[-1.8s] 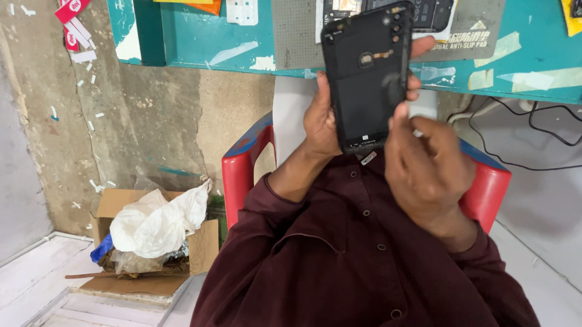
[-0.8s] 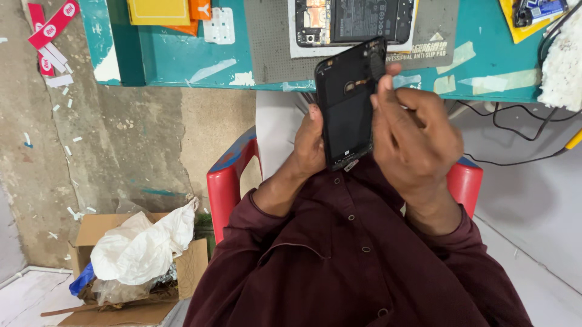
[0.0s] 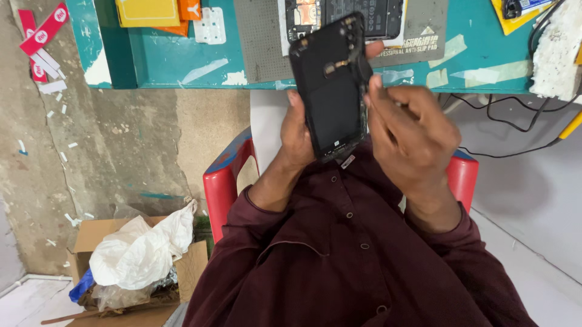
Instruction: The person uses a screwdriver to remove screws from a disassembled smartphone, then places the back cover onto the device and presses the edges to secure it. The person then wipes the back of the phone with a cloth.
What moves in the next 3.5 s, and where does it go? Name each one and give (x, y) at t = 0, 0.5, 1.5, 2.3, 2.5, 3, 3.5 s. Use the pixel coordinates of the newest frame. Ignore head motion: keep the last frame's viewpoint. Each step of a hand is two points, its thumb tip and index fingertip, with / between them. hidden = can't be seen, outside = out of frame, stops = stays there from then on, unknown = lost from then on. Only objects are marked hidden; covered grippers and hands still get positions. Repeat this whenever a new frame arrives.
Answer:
black phone back cover: (331, 85) (304, 82) (182, 110) stops
black brush with green handle tip: (384, 98) (359, 172) (339, 68) (374, 53) (383, 49) (388, 12) (369, 30)
left hand: (291, 93)/(353, 56) (253, 87)/(317, 48) (144, 136)/(161, 81) stops
right hand: (374, 95)/(375, 83) (351, 160)/(344, 157) (339, 62)/(319, 56) outside (375, 37)/(355, 38) (386, 15)/(360, 11) (360, 31)/(344, 35)

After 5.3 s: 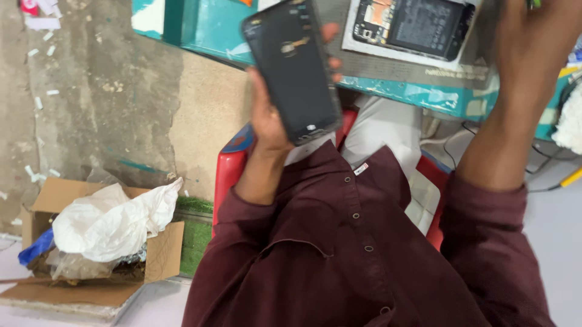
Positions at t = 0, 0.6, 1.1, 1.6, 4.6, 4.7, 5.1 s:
black phone back cover: (292, 69) (377, 83) (432, 26) (435, 28) (443, 30) (445, 30) (437, 26)
left hand: (245, 70)/(300, 29) (331, 83)/(397, 49) (347, 33)/(346, 9) (404, 14)/outside (357, 35)/(375, 16) (357, 35)/(375, 16) (374, 57)/(372, 20)

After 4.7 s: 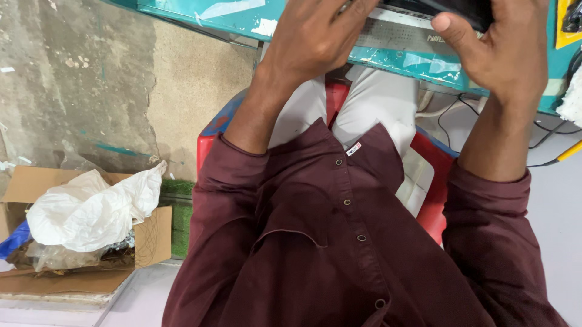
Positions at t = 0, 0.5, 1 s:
black phone back cover: (452, 9) (442, 5) (429, 1)
left hand: (359, 11)/outside (375, 37)/outside (375, 40)/(370, 3)
right hand: (448, 40)/(466, 5) (444, 38)/(469, 1) (439, 34)/outside

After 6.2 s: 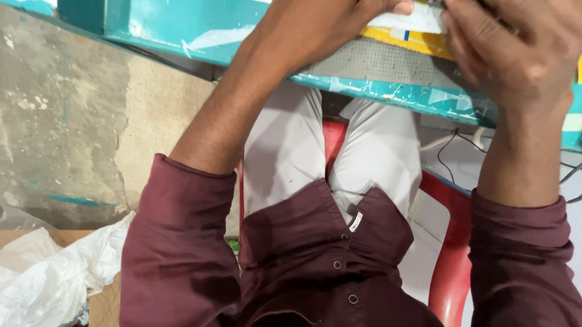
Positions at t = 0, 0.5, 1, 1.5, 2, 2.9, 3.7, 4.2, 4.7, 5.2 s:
black phone back cover: hidden (438, 10) (439, 11) outside outside (431, 12) (444, 11) (445, 14) (442, 11) outside
smartphone body: (435, 3) (435, 3) (435, 3) (435, 3) (435, 3) (435, 3) (435, 3) (435, 3) (438, 33) (440, 17)
right hand: (465, 21)/(460, 21) (426, 58)/outside (429, 51)/outside (453, 34)/(447, 12) (472, 35)/(454, 26) (453, 43)/(462, 21) (444, 63)/outside (436, 75)/(455, 15) (437, 63)/(452, 14) (467, 36)/outside

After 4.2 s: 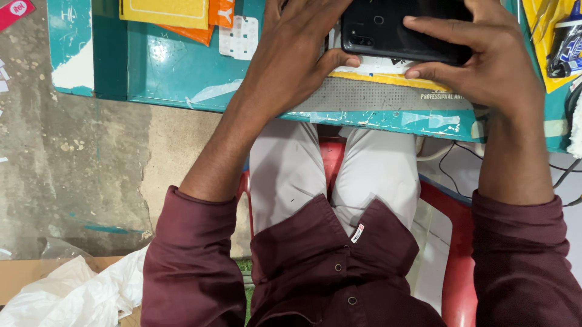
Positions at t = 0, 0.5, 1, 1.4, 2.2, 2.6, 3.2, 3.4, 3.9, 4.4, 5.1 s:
black phone back cover: (407, 27) (404, 25) (400, 13) (405, 8) (422, 79) (431, 115) (347, 276) (375, 317) (379, 326) outside (377, 308)
smartphone body: (405, 54) (401, 46) (399, 33) (407, 20) (541, 1) (438, 122) (350, 290) (376, 326) outside outside (378, 315)
left hand: (355, 59)/outside (350, 50)/outside (356, 43)/outside (351, 59)/outside (344, 53)/(342, 8) (373, 122)/(381, 78) (328, 296)/(340, 275) (346, 324)/(362, 306) outside/(368, 324) outside (337, 322)/(355, 314)
right hand: (412, 81)/(418, 26) (411, 71)/(416, 25) (433, 44)/(423, 13) (434, 36)/(435, 13) outside/(542, 1) (448, 149)/(432, 124) (366, 295)/(360, 268) (395, 326)/(386, 295) outside/(390, 306) (408, 326)/(393, 310) (409, 310)/(394, 293)

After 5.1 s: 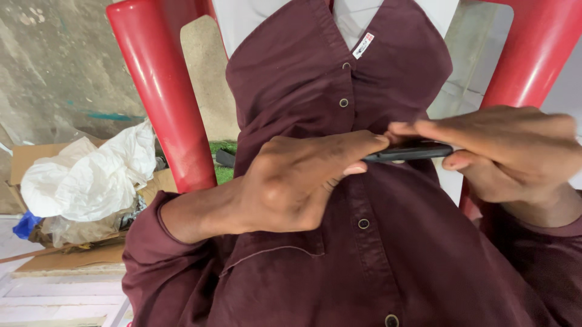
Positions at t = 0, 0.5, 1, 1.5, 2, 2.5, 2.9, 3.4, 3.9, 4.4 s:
black phone back cover: (407, 150) (334, 128) (343, 157) (348, 160) (342, 153) (344, 154) (366, 149) (365, 156) (382, 156) (383, 154)
smartphone body: (407, 155) (335, 137) (344, 162) (349, 166) (342, 157) (345, 159) (367, 153) (365, 159) (382, 160) (383, 158)
left hand: (344, 161)/(367, 142) (282, 147)/(295, 118) (321, 175)/(322, 150) (321, 175)/(320, 164) (322, 175)/(322, 152) (326, 169)/(327, 155) (315, 163)/(318, 152) (315, 167)/(318, 154) (359, 165)/(365, 148) (365, 167)/(369, 149)
right hand: (457, 157)/(436, 140) (388, 146)/(382, 123) (383, 169)/(375, 146) (381, 174)/(375, 154) (369, 172)/(363, 146) (367, 167)/(362, 149) (412, 154)/(403, 137) (415, 164)/(411, 150) (414, 168)/(412, 160) (405, 161)/(409, 149)

